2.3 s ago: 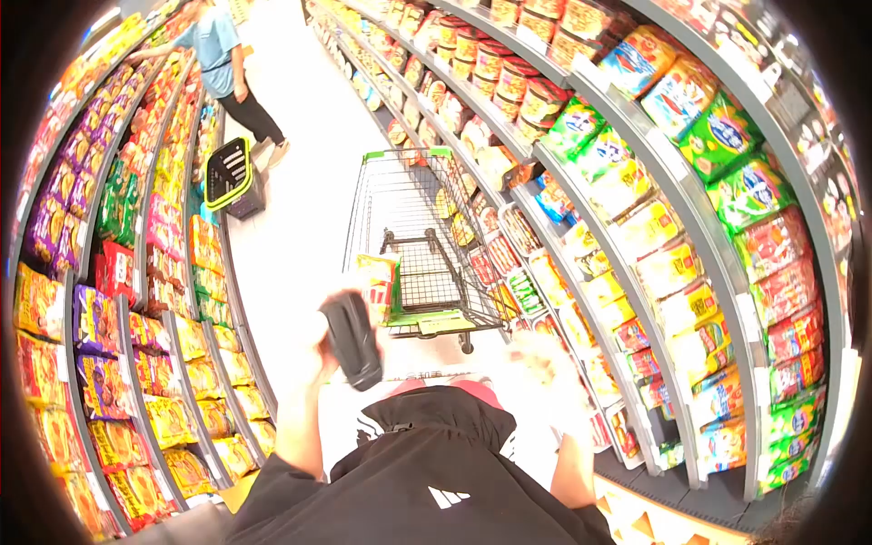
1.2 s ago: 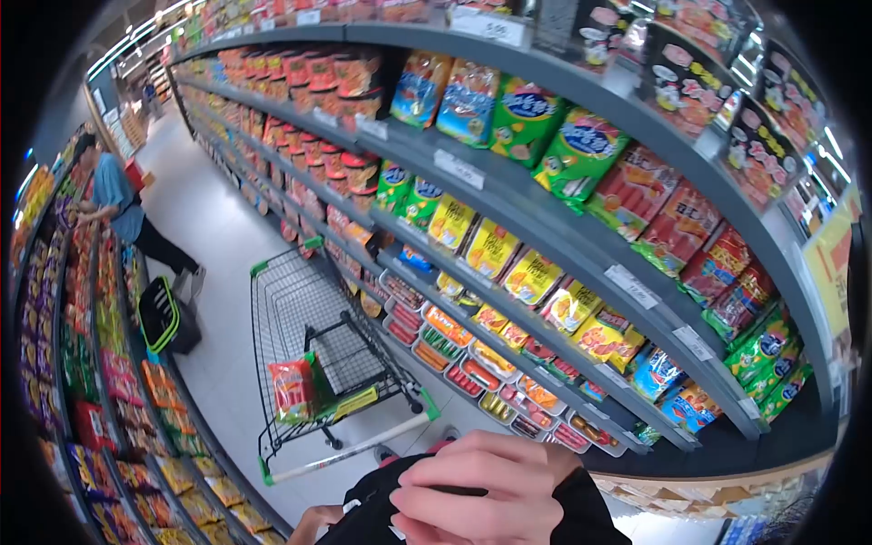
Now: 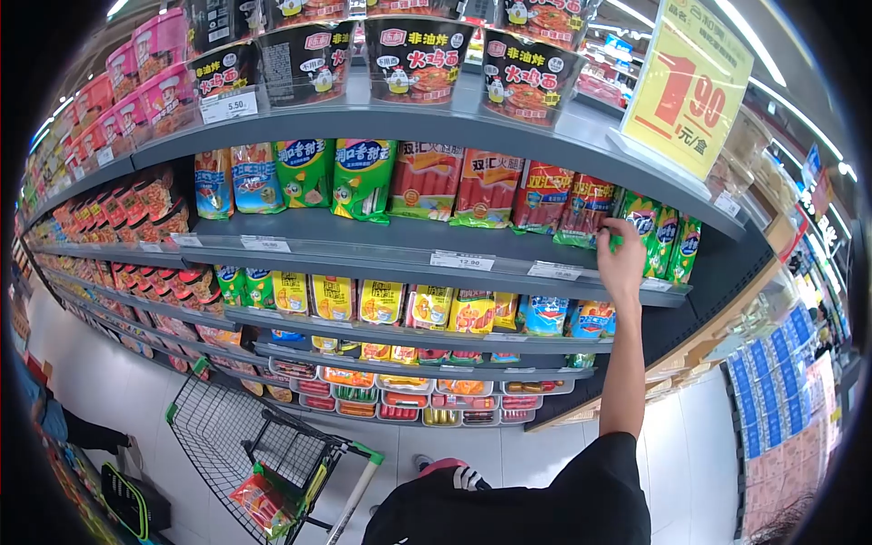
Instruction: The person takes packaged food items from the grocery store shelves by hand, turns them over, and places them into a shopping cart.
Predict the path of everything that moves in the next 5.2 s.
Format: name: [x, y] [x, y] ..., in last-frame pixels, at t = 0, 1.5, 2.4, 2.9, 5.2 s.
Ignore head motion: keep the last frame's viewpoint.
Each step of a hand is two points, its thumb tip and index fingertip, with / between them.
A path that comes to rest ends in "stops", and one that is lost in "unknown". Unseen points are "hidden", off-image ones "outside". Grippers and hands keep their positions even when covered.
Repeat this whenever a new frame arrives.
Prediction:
wire shopping cart with green trim: [266, 456] [266, 456] [251, 472] [255, 468] [269, 456]
green corn sausage pack: [632, 222] [536, 341] [316, 486] [285, 477] [294, 466]
left hand: [339, 521]/[338, 521] outside outside outside outside
right hand: [604, 231]/[608, 223] [513, 376]/[545, 317] [317, 481]/[307, 472] [283, 474]/[281, 467] unknown

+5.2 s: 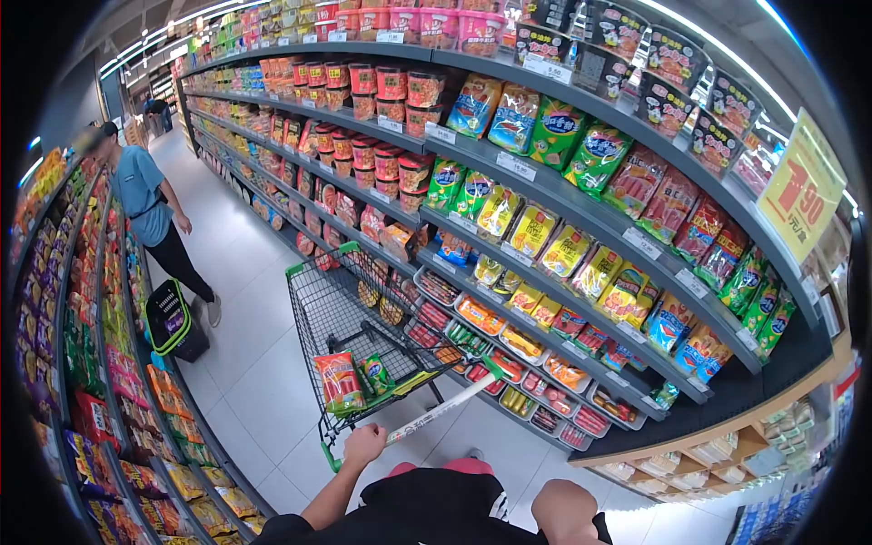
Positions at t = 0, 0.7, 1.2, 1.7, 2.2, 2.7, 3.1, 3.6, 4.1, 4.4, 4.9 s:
wire shopping cart with green trim: [371, 343] [380, 349] [384, 351] [389, 348] [387, 349] [392, 346] [392, 348] [401, 357] [396, 361] [389, 361] [361, 363]
green corn sausage pack: [775, 324] [775, 324] [775, 324] [777, 327] [774, 327] [782, 339] [771, 358] [683, 357] [632, 357] [572, 376] [453, 408]
left hand: [381, 430]/[377, 433] [378, 428]/[380, 425] [388, 425]/[387, 422] [393, 421]/[385, 420] [392, 421]/[380, 424] [396, 421]/[385, 419] [392, 420]/[385, 420] [401, 431]/[401, 433] [402, 448]/[401, 450] [405, 458]/[404, 457] [400, 460]/[396, 457]
right hand: outside [697, 400]/[706, 392] [767, 358]/[772, 351] [775, 338]/[787, 335] [771, 333]/[781, 332] [776, 348]/[788, 341] [759, 365]/[781, 359] [683, 370]/[696, 356] [633, 372]/[648, 353] [575, 387]/[589, 370] [456, 419]/[468, 398]

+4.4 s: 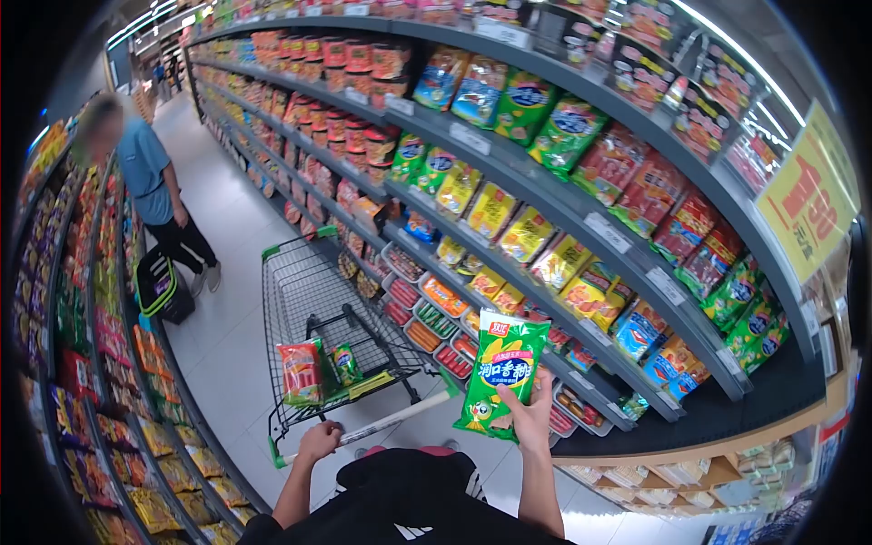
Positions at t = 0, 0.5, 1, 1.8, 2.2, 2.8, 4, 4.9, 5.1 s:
wire shopping cart with green trim: [334, 334] [320, 335] [311, 328] [311, 313] [328, 323] [328, 328] stops
green corn sausage pack: [503, 373] [382, 388] [346, 349] stops
green corn sausage pack: [767, 343] [767, 343] [767, 343] [767, 343] [767, 343] [767, 343] [730, 373] [509, 444] [448, 427]
left hand: [337, 432]/[339, 431] [333, 434]/[332, 430] [329, 429]/[327, 427] [320, 412]/[317, 414] [317, 404]/[315, 406] [316, 414]/[312, 422] [488, 435]/[488, 426] [508, 457]/[497, 429] [451, 440]/[437, 413]
right hand: [499, 387]/[521, 370] [381, 400]/[400, 380] [344, 351]/[358, 341] [350, 368]/[353, 360] [373, 389]/[373, 377] [658, 385]/[658, 373] [741, 391]/[758, 388] [522, 468]/[532, 439] [498, 451]/[505, 424]

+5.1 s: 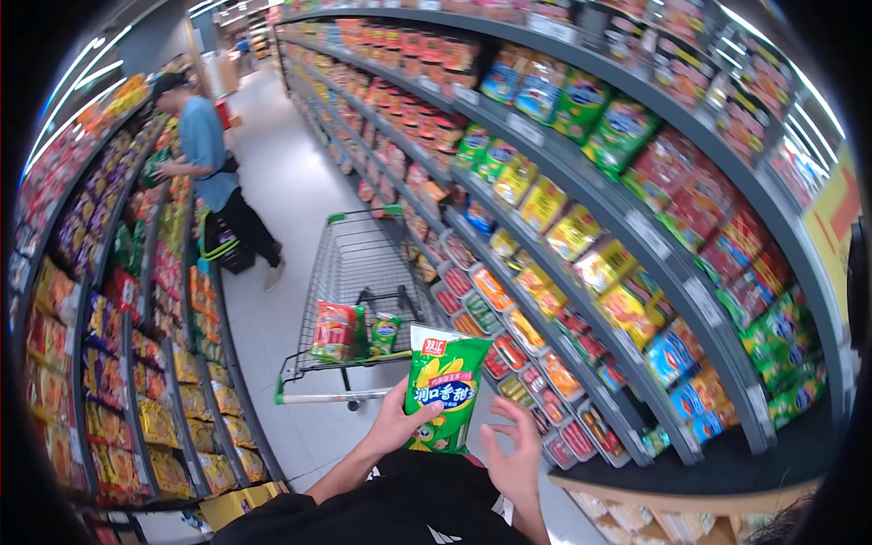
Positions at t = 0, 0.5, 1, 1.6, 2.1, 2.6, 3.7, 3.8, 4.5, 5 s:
green corn sausage pack: [443, 391] [348, 341] [361, 339] [390, 344] [354, 333] [367, 319] [400, 337] stops
left hand: [442, 405]/[438, 376] [346, 353]/[343, 330] [359, 347]/[357, 330] [390, 352]/[384, 332] [358, 336]/[352, 324] [373, 321]/[361, 309] [406, 347]/[407, 339] [413, 360]/[411, 347] [424, 382]/[416, 363] [440, 385]/[430, 367]
right hand: [484, 428]/[499, 402] [341, 433]/[332, 406] [353, 463]/[322, 431] [414, 491]/[402, 448] [396, 417]/[395, 396] [498, 473]/[495, 474] [515, 497]/[515, 498] [578, 471]/[577, 472] [798, 330]/[808, 331] [794, 335]/[803, 327]

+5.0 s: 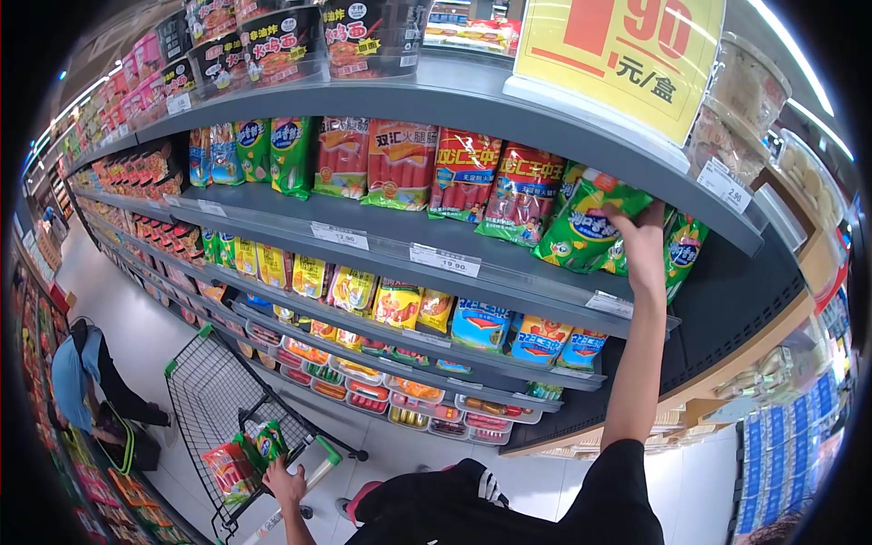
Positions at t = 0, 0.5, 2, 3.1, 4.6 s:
green corn sausage pack: [590, 222] [616, 298] [268, 436] [293, 419] [246, 431]
left hand: [300, 469]/[283, 458] [303, 457]/[288, 443] [260, 452]/[255, 436] [260, 457]/[261, 438] [254, 438]/[245, 435]
right hand: [607, 208]/[617, 189] [632, 322]/[666, 295] [273, 451]/[275, 439] [292, 454]/[293, 428] [311, 483]/[309, 465]

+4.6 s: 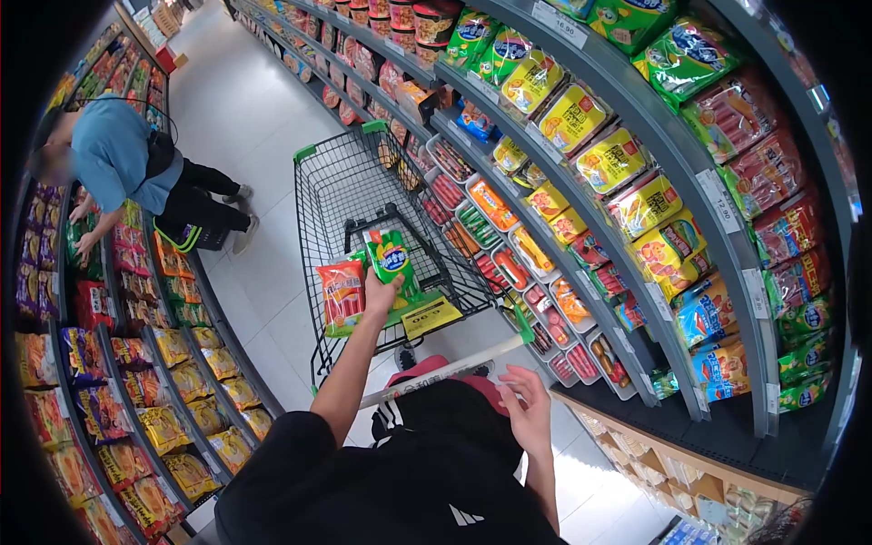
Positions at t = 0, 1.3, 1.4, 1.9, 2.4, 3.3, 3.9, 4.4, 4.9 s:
green corn sausage pack: [804, 360] [804, 360] [804, 360] [807, 360] [814, 369] [584, 362] [558, 343] [554, 346] [560, 351]
left hand: [403, 278]/[390, 269] [440, 321]/[437, 314] [444, 327]/[440, 319] [452, 328]/[439, 317] [450, 323]/[441, 313] [561, 405]/[572, 360] [538, 363]/[551, 350] [542, 364]/[545, 354] [555, 379]/[552, 361]
right hand: [502, 389]/[510, 368] [644, 398]/[651, 385] [714, 401]/[717, 394] [803, 354]/[820, 376] [804, 374]/[828, 381] [570, 403]/[613, 363] [569, 393]/[586, 366] [563, 390]/[575, 369] [562, 391]/[571, 376]

